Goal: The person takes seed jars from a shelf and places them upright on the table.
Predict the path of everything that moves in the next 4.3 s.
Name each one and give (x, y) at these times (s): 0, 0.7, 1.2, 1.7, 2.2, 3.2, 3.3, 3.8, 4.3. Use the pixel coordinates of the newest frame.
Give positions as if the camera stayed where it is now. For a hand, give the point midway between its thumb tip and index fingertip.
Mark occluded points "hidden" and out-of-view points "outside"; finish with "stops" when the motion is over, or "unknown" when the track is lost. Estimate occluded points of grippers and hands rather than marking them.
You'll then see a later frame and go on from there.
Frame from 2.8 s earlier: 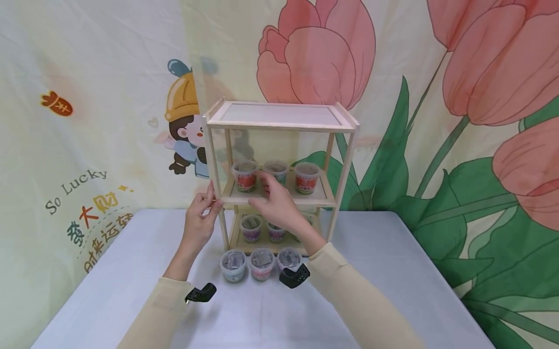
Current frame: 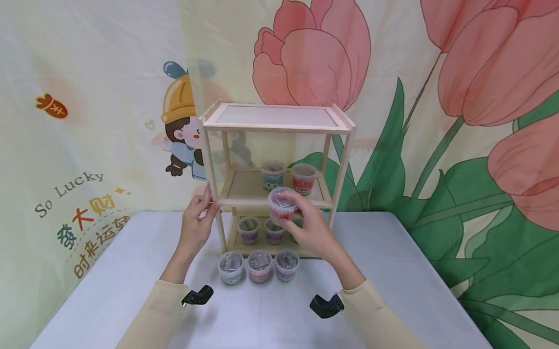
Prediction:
seed jar with red label: (282, 205) (308, 221) (317, 239) (316, 251) (314, 259) (314, 263) stops
right hand: (276, 210) (301, 227) (310, 242) (309, 255) (307, 262) (308, 266) (307, 267) (308, 267) (310, 254)

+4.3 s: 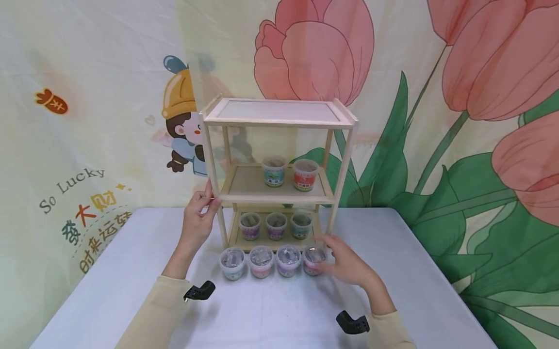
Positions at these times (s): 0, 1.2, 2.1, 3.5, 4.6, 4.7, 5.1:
seed jar with teal label: (274, 172) (274, 172) (270, 173) (285, 188) (333, 225) (337, 228) (343, 243)
right hand: (312, 251) (271, 179) (264, 172) (279, 193) (330, 230) (333, 233) (339, 245)

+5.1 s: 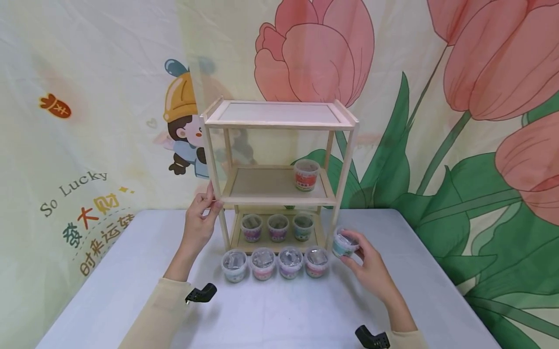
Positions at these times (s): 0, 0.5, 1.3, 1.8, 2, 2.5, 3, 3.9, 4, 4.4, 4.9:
seed jar with teal label: (345, 244) (347, 253) (342, 261) stops
seed jar with red label: (306, 175) (306, 175) (306, 175) (306, 175) (306, 175) (306, 175) (306, 175) (304, 175) (304, 174) (292, 179) (269, 222)
right hand: (341, 246) (342, 257) (337, 264) (338, 264) (342, 264) (330, 237) (301, 178) (298, 173) (297, 173) (286, 179) (261, 226)

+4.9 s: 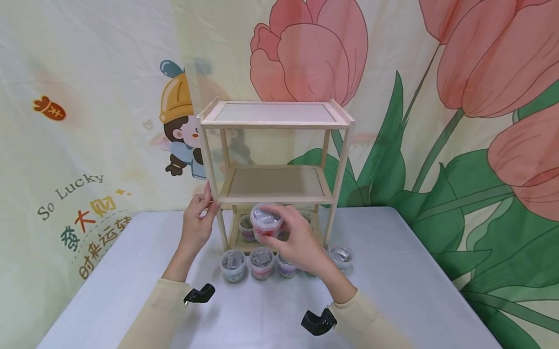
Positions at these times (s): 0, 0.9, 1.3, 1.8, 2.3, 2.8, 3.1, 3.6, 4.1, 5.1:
seed jar with red label: (266, 222) (239, 286) (234, 291) stops
right hand: (259, 225) (231, 290) (227, 293) (226, 296) (228, 297) (233, 293) (246, 264) (246, 226) (241, 226) (238, 232)

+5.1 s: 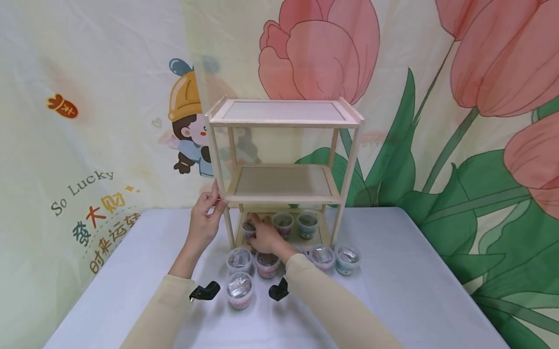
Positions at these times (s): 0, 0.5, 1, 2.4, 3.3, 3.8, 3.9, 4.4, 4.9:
seed jar with purple label: (251, 230) (252, 230) (257, 228) (271, 280) (270, 287) stops
right hand: (245, 230) (246, 228) (252, 229) (265, 286) (264, 293) (264, 294) (264, 294) (267, 294) (278, 277)

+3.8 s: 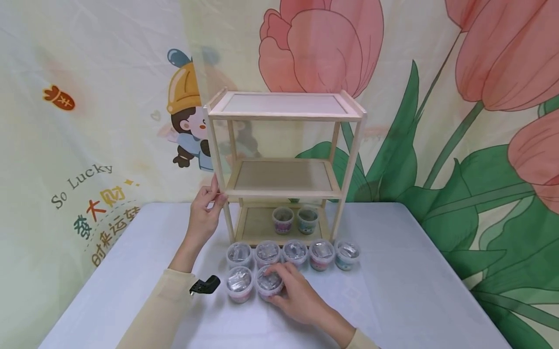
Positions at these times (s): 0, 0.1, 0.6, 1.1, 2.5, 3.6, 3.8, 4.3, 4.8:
seed jar with purple label: (283, 220) (283, 220) (283, 220) (283, 220) (277, 223) (278, 221) (281, 219) (289, 225) (297, 239)
right hand: (264, 289) (264, 289) (266, 289) (278, 272) (273, 226) (270, 222) (274, 219) (282, 226) (291, 243)

